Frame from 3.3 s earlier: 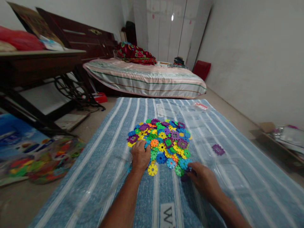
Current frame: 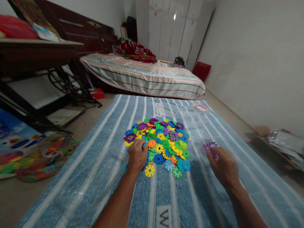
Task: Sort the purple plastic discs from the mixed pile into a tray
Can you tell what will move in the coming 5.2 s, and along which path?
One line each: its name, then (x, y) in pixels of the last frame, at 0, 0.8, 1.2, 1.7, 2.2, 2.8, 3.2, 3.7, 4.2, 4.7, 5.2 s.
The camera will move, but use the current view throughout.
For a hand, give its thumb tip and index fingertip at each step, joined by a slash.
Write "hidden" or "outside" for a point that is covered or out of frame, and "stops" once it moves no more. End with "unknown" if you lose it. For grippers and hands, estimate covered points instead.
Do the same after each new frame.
left hand: (145, 145)/(146, 143) (145, 145)/(147, 145) (145, 145)/(147, 145) (145, 145)/(147, 144) (145, 145)/(147, 145) (142, 141)/(143, 139) (140, 140)/(142, 140) (135, 140)/(138, 141) (128, 138)/(130, 138) stops
right hand: (207, 151)/(207, 150) (173, 152)/(174, 153) (167, 158)/(166, 152) (165, 163)/(165, 157) (164, 173)/(162, 170) (151, 171)/(151, 164) (170, 161)/(171, 159) (201, 155)/(203, 157) (179, 169)/(177, 165) (176, 176)/(170, 172) (182, 161)/(180, 164)

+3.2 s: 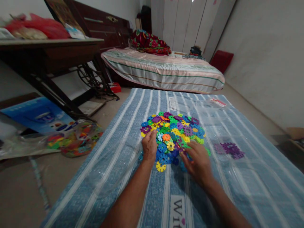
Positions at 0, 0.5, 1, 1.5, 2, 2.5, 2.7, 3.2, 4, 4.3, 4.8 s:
light purple plastic disc: (188, 131) (188, 131) (188, 131) (188, 131) (188, 131) (188, 131) (188, 131) (188, 131) (186, 130) (197, 134) (226, 145)
left hand: (155, 131)/(157, 131) (150, 130)/(153, 132) (144, 128)/(145, 128) (145, 128)/(146, 127) (145, 128)/(146, 128) (145, 128)/(147, 128) (145, 129)/(147, 128) (142, 128)/(143, 128) (148, 132)/(147, 128) (148, 132)/(149, 130) (149, 131)/(149, 131)
right hand: (185, 154)/(185, 151) (218, 152)/(219, 153) (192, 162)/(191, 158) (190, 168)/(183, 163) (196, 155)/(193, 157) (194, 152)/(193, 157) (201, 152)/(200, 157) (207, 149)/(205, 150) (183, 136)/(181, 135) (187, 140)/(184, 139) (228, 137)/(226, 136)

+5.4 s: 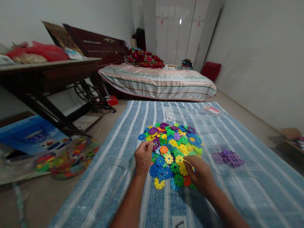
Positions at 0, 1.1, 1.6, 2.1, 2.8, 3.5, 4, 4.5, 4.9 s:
purple plastic disc: (177, 136) (177, 136) (177, 136) (177, 136) (177, 136) (176, 148) (177, 149) hidden hidden
left hand: (152, 143)/(152, 144) (164, 150)/(164, 145) (171, 152)/(170, 142) (170, 158)/(172, 153) (177, 151)/(174, 140) (176, 149)/(175, 146) (175, 147)/(174, 151) (205, 139)/(206, 139) (170, 143)/(168, 142)
right hand: (187, 163)/(182, 162) (189, 159)/(189, 155) (188, 148)/(188, 148) stops

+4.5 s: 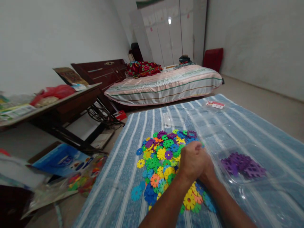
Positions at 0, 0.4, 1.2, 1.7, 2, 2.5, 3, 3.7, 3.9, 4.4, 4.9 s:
purple plastic disc: hidden hidden (172, 135) (172, 135) (172, 135) (172, 135) (217, 152) hidden hidden hidden hidden
left hand: (202, 149)/(204, 148) (168, 155)/(166, 154) (192, 142)/(192, 139) (180, 166)/(179, 166) (176, 147)/(178, 142) (176, 149)/(178, 149) (206, 148)/(206, 147) (177, 165)/(175, 163) (176, 155)/(174, 153) (175, 149)/(173, 143) (205, 145)/(203, 140)

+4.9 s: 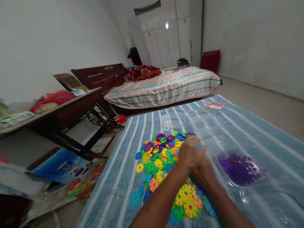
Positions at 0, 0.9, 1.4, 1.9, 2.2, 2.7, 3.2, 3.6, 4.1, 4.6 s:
left hand: (204, 147)/(202, 142) (170, 145)/(170, 145) (188, 147)/(186, 147) (194, 141)/(196, 138) (186, 138)/(189, 137) (188, 143)/(192, 142) (199, 143)/(201, 139) (182, 141)/(182, 140) (182, 143)/(181, 142) (210, 150)/(208, 146)

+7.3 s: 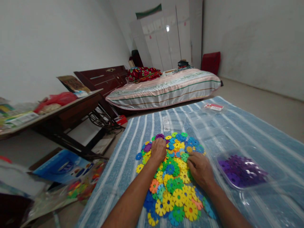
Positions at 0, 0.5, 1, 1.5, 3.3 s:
left hand: (162, 146)/(166, 146) (176, 143)/(177, 144) (200, 151)/(201, 151) (186, 157)/(184, 152) (220, 151)/(218, 153)

